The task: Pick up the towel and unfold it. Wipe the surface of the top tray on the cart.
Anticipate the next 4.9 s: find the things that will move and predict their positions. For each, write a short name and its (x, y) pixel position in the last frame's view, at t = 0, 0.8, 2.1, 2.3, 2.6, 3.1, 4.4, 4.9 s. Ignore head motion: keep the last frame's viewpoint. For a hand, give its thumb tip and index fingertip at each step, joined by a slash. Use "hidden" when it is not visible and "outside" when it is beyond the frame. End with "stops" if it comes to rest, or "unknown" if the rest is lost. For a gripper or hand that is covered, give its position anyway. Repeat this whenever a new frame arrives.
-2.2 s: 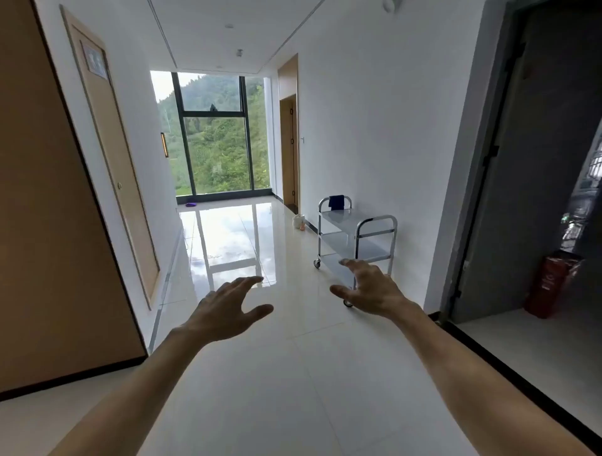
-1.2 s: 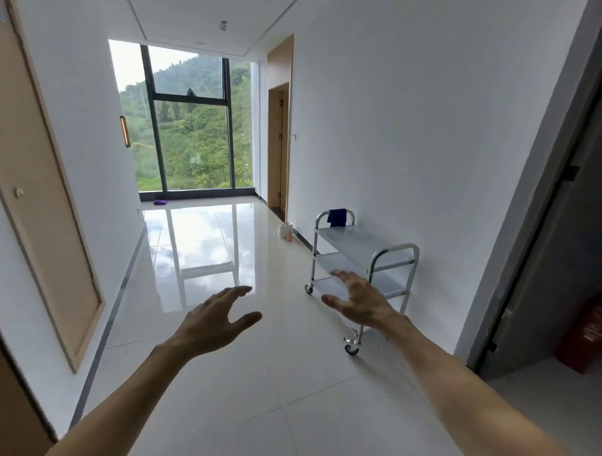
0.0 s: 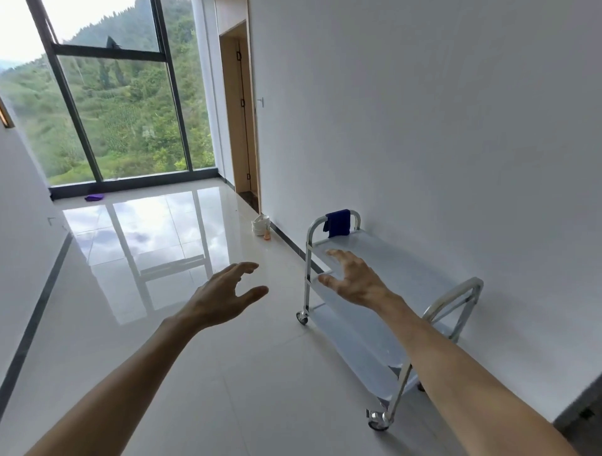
blue towel: (338, 223) (338, 223) (338, 223) (338, 223) (340, 221) (341, 215) (355, 238) (354, 246)
left hand: (265, 289)/(257, 264) (290, 208)/(289, 201) (331, 208)/(332, 208) (332, 214)/(332, 213) (335, 215)/(333, 214) (334, 214)/(333, 213) (347, 215)/(349, 217) (341, 216)/(348, 212)
right hand: (319, 275)/(328, 249) (324, 209)/(334, 201) (348, 205)/(354, 207) (349, 204)/(353, 207) (347, 209)/(350, 210) (346, 202)/(348, 205) (369, 238)/(368, 239) (356, 247)/(365, 247)

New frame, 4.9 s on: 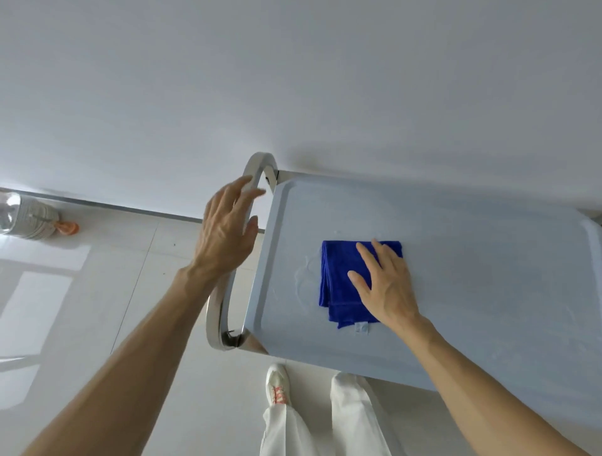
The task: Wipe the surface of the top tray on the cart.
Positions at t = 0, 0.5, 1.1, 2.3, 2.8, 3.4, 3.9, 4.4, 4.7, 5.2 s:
blue towel: (356, 281) (304, 271) (288, 262) (304, 240) (299, 236) (322, 254) (403, 325) (403, 337) (410, 357) (408, 302)
left hand: (250, 222)/(260, 194) (244, 216)/(261, 186) (246, 214)/(261, 189) (245, 213)/(259, 186) (246, 217)/(261, 192) (246, 212)/(263, 190) (263, 230)/(282, 210) (328, 283)/(328, 257) (333, 278)/(333, 256) (338, 277)/(336, 250)
right hand: (353, 273)/(362, 247) (274, 261)/(296, 236) (254, 259)/(266, 234) (281, 234)/(286, 212) (268, 241)/(273, 214) (297, 251)/(308, 227) (379, 312)/(388, 285) (372, 323)/(381, 295) (381, 361)/(383, 327) (377, 295)/(384, 266)

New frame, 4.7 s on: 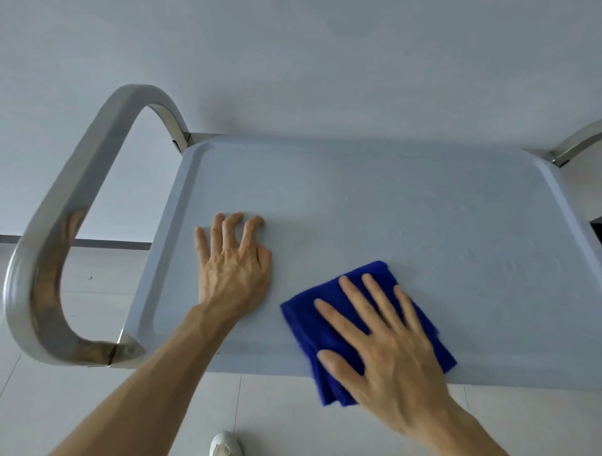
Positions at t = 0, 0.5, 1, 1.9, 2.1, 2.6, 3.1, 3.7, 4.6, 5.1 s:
blue towel: (365, 331) (355, 260) (364, 189) (341, 171) (439, 172) (392, 252) (468, 216) (512, 275) (491, 343) outside
left hand: (256, 246)/(256, 220) (261, 242)/(258, 209) (261, 242)/(259, 212) (263, 240)/(259, 210) (264, 241)/(260, 212) (265, 242)/(262, 213) (371, 243)/(372, 213) (385, 249)/(380, 216) (387, 249)/(379, 216) (433, 229)/(431, 201)
right hand: (328, 348)/(326, 300) (316, 259)/(322, 225) (325, 178)/(345, 156) (317, 171)/(316, 146) (415, 162)/(419, 140) (360, 263)/(356, 226) (421, 199)/(437, 184) (464, 255)/(478, 225) (451, 356)/(446, 308) (560, 300)/(581, 278)

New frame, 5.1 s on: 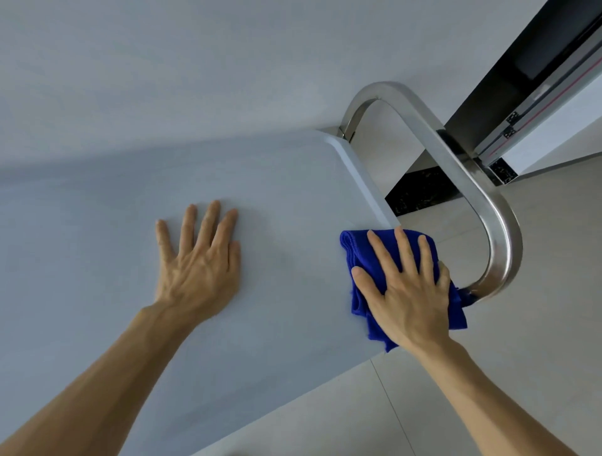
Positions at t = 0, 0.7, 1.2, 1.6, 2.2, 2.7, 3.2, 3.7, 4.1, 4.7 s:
blue towel: (400, 285) (364, 219) (282, 182) (306, 197) (485, 40) (405, 132) (379, 109) (403, 124) (481, 227) (483, 206)
left hand: (231, 241)/(228, 208) (234, 245)/(229, 220) (232, 246)/(227, 220) (230, 248)/(227, 222) (236, 246)/(230, 222) (344, 213)/(330, 181) (350, 215)/(337, 182) (349, 218)/(336, 185) (347, 218)/(335, 185) (344, 220)/(333, 188)
right hand: (360, 271)/(376, 241) (332, 213)/(334, 186) (240, 199)/(245, 158) (282, 188)/(281, 173) outside (397, 137)/(393, 91) (375, 86)/(367, 93) (397, 121)/(397, 68) (473, 261)/(464, 204) (475, 224)/(489, 174)

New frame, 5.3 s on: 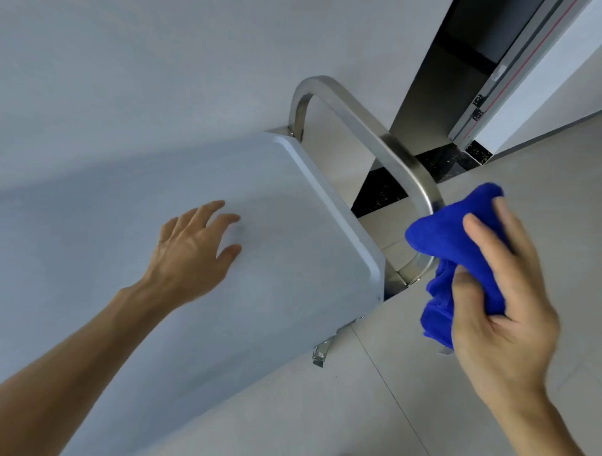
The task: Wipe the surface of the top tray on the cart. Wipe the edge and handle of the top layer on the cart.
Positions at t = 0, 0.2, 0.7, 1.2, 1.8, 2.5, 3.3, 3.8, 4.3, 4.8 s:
blue towel: (459, 259) (343, 298) (333, 323) (319, 339) (340, 334) (320, 356) (249, 452) (157, 433) outside outside
left hand: (238, 247)/(238, 216) (203, 297)/(207, 271) (107, 408)/(127, 360) (111, 425)/(126, 374) (114, 441)/(145, 405) (101, 442)/(130, 384) outside/(247, 419) (192, 428)/(171, 395) outside/(107, 430) outside
right hand: (470, 270)/(468, 227) (353, 306)/(322, 276) (305, 309)/(293, 290) (303, 317)/(291, 301) (335, 320)/(323, 302) (316, 346)/(304, 323) (316, 325)/(293, 319) (305, 333)/(295, 315) (221, 344)/(239, 352) (232, 331)/(253, 345)

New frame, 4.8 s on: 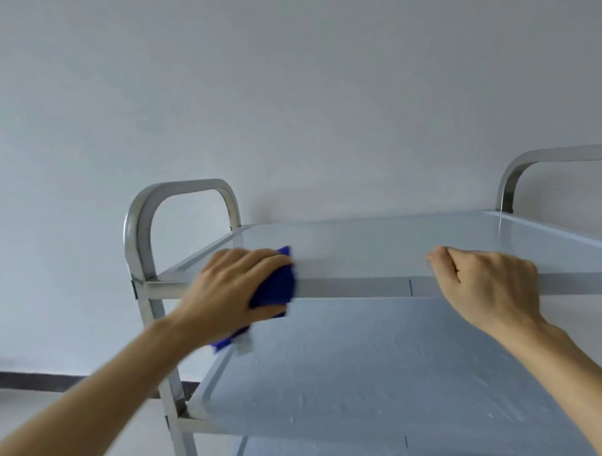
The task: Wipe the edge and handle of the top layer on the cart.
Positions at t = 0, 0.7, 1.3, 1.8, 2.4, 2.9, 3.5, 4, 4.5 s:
blue towel: (262, 291) (293, 288) (198, 291) (84, 215) (157, 249) (155, 291) (152, 273) (164, 354) (160, 336)
left hand: (286, 309)/(286, 260) (328, 299)/(316, 264) (229, 307)/(228, 262) (81, 181)/(76, 185) (157, 211)/(134, 195) (138, 249)/(130, 245) (151, 244)/(115, 217) (158, 328)/(142, 311) (173, 302)/(142, 286)
right hand: (450, 250)/(468, 280) (414, 239)/(440, 272) (345, 242)/(363, 265) (307, 255)/(315, 266) (282, 254)/(297, 267) (270, 254)/(288, 267) (283, 250)/(298, 270) (239, 258)/(260, 274) (242, 258)/(265, 271)

